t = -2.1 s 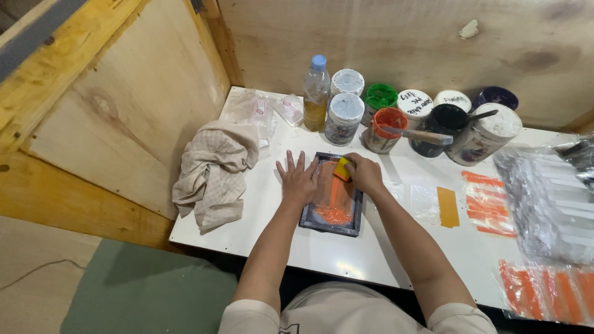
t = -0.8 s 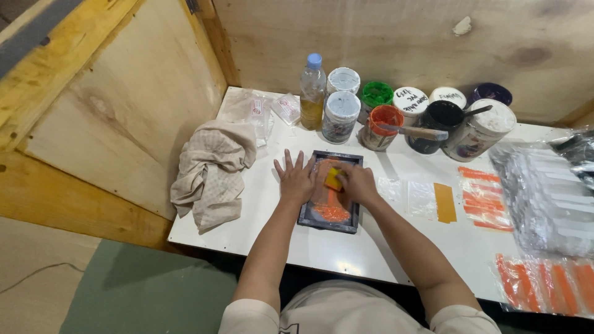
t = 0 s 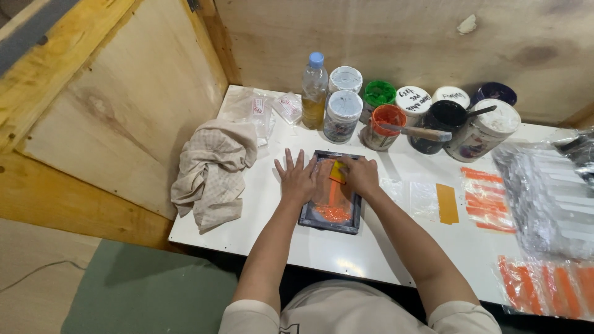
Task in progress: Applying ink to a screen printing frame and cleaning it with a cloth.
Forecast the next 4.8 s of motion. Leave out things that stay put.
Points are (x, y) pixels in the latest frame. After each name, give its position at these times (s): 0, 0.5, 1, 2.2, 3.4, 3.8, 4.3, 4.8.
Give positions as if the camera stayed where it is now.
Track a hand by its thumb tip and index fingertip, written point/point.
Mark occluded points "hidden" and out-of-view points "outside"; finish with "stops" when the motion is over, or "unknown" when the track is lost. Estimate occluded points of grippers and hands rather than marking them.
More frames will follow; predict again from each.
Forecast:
yellow squeegee: (339, 173) (330, 194) (336, 181) (332, 188) (342, 161) (335, 176) (330, 194) (350, 162)
right hand: (342, 167)/(340, 160) (334, 189)/(330, 182) (341, 174)/(336, 166) (335, 184)/(332, 176) (347, 160)/(345, 151) (338, 172)/(335, 165) (332, 191)/(329, 184) (355, 159)/(355, 151)

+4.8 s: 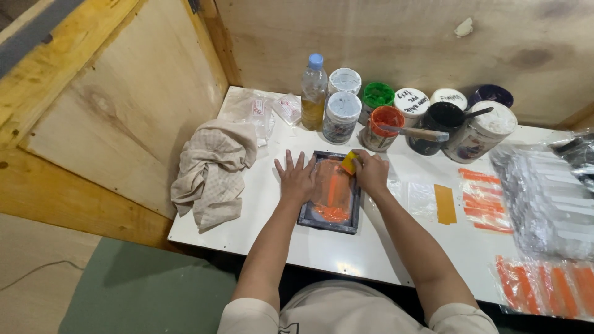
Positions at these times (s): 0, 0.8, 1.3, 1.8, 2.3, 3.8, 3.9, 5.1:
yellow squeegee: (349, 163) (333, 180) (329, 196) (344, 164) (333, 174) (340, 166) (339, 166) (331, 192)
right hand: (354, 160)/(353, 152) (336, 176)/(333, 169) (331, 193)/(330, 186) (349, 161)/(347, 153) (339, 171)/(335, 163) (345, 162)/(343, 155) (344, 162)/(342, 156) (333, 186)/(332, 180)

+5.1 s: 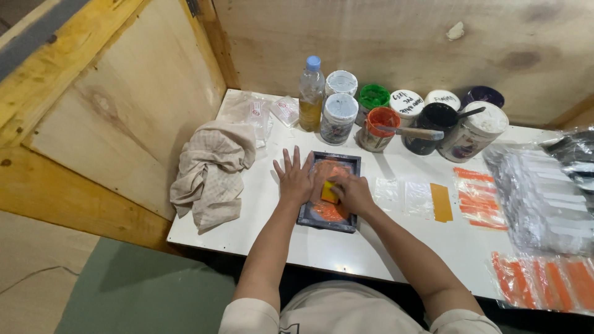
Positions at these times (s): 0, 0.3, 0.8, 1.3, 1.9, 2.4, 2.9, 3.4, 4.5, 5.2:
yellow squeegee: (329, 192) (342, 164) (334, 174) (328, 195) (328, 202) (328, 213) (325, 218) stops
left hand: (315, 169)/(312, 154) (315, 170)/(314, 161) (314, 170)/(314, 161) (315, 170)/(313, 161) (309, 166)/(308, 155) (300, 167)/(297, 157) (301, 167)/(297, 159) (302, 167)/(298, 160) (306, 170)/(303, 171) (315, 176)/(300, 170)
right hand: (332, 187)/(330, 180) (346, 158)/(345, 151) (337, 169)/(334, 162) (329, 191)/(326, 184) (333, 201)/(329, 197) (329, 216)/(327, 217) (325, 222)/(326, 223) (323, 224)/(324, 225) (348, 201)/(357, 190) (368, 196)/(360, 190)

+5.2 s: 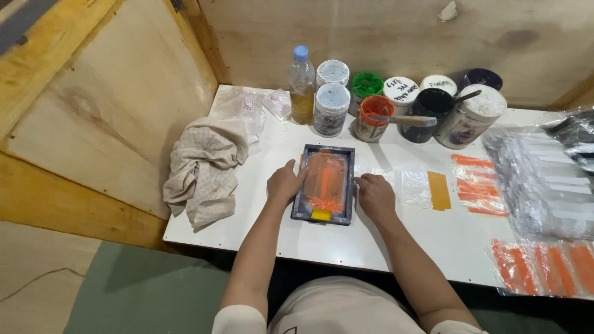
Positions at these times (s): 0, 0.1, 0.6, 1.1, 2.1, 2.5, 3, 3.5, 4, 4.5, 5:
yellow squeegee: (321, 214) (321, 214) (319, 215) (317, 214) (315, 213) (309, 211) (283, 205) (339, 218) (358, 216) stops
dark screen printing frame: (324, 184) (324, 184) (323, 184) (322, 182) (322, 180) (317, 180) (288, 171) (343, 184) (358, 182) stops
left hand: (307, 168)/(292, 163) (308, 171)/(296, 165) (303, 172)/(300, 168) (299, 172)/(298, 168) (300, 171)/(297, 167) (296, 170)/(294, 169) (264, 164)/(261, 166) (321, 171)/(317, 174) (303, 170)/(302, 162) (300, 173)/(302, 170) (312, 181)/(313, 181)
right hand: (362, 186)/(355, 181) (363, 187)/(355, 182) (361, 190)/(353, 189) (356, 190)/(352, 189) (352, 191)/(352, 188) (355, 192)/(352, 190) (369, 182)/(363, 177) (372, 193)/(374, 189) (377, 192)/(386, 186) (375, 186)/(384, 182) (375, 185)/(383, 182)

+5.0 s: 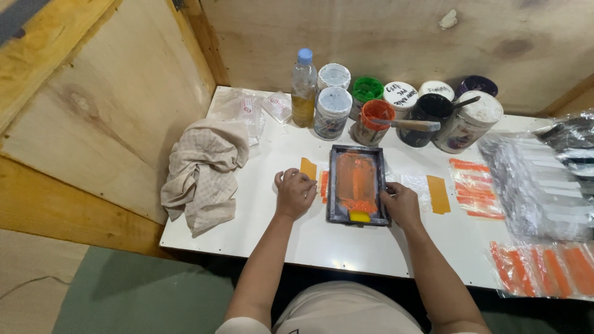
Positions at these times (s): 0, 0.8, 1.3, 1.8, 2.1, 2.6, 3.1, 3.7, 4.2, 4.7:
yellow squeegee: (359, 216) (358, 215) (357, 215) (354, 215) (355, 215) (352, 208) (361, 194) (355, 208) (361, 167) (355, 171)
left hand: (314, 186)/(315, 186) (309, 182)/(311, 182) (310, 183)/(311, 181) (332, 196)/(324, 173) (339, 209)/(334, 170) (332, 211)/(335, 169) (327, 212)/(334, 167) (329, 212)/(333, 170) (326, 209)/(335, 168) (332, 210)/(336, 169)
right hand: (377, 190)/(385, 186) (377, 192)/(383, 185) (379, 189)/(386, 184) (361, 219)/(361, 202) (357, 224)/(356, 208) (356, 213)/(351, 206) (367, 197)/(363, 191) (361, 214)/(356, 210) (366, 169)/(362, 163) (360, 173)/(356, 168)

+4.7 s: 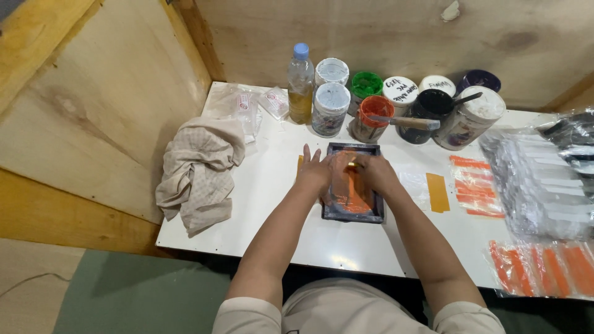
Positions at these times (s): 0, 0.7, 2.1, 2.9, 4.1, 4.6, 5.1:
yellow squeegee: (353, 165) (352, 164) (353, 158) (351, 166) (351, 169) (349, 181) (360, 166)
left hand: (328, 206)/(332, 164) (323, 204)/(333, 161) (319, 201)/(332, 162) (321, 204)/(331, 160) (314, 201)/(329, 163) (317, 197)/(332, 162) (315, 201)/(330, 162)
right hand: (357, 168)/(354, 163) (356, 166)/(353, 160) (357, 153)/(354, 148) (353, 163)/(349, 154) (351, 167)/(347, 159) (351, 179)/(349, 170) (364, 160)/(362, 153)

